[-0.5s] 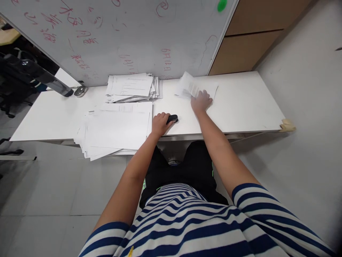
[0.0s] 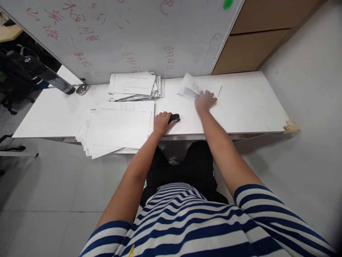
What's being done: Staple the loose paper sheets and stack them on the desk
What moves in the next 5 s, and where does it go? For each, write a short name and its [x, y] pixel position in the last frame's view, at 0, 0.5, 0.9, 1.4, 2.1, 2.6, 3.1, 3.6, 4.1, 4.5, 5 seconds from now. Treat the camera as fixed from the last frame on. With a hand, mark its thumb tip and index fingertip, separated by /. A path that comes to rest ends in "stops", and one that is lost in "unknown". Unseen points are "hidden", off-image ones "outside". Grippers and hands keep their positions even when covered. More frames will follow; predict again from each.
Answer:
black stapler: [172, 118] [168, 115] [166, 118] [166, 118] [166, 118] [166, 118] [166, 118] [167, 116] [172, 124] [174, 126] [171, 124]
set of printed paper sheets: [199, 87] [198, 107] [198, 135] [186, 138] [193, 137] [189, 120] [197, 137] [204, 140] [199, 139] [196, 141] [195, 140]
left hand: [176, 120]/[172, 117] [175, 119]/[171, 113] [184, 125]/[194, 123] [176, 129]/[177, 130] [175, 130]/[174, 126] [174, 124]/[173, 119] [178, 130]/[174, 123] [169, 118]/[164, 114] [173, 126]/[171, 121] [179, 116]/[176, 120] [186, 112]/[182, 116]

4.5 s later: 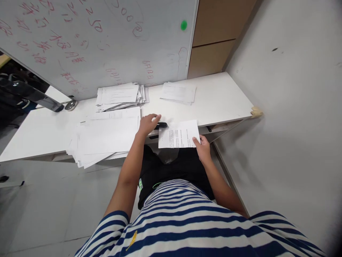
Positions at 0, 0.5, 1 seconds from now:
left hand: [161, 116]/[160, 120] [169, 112]/[166, 117] [164, 108]/[164, 114]

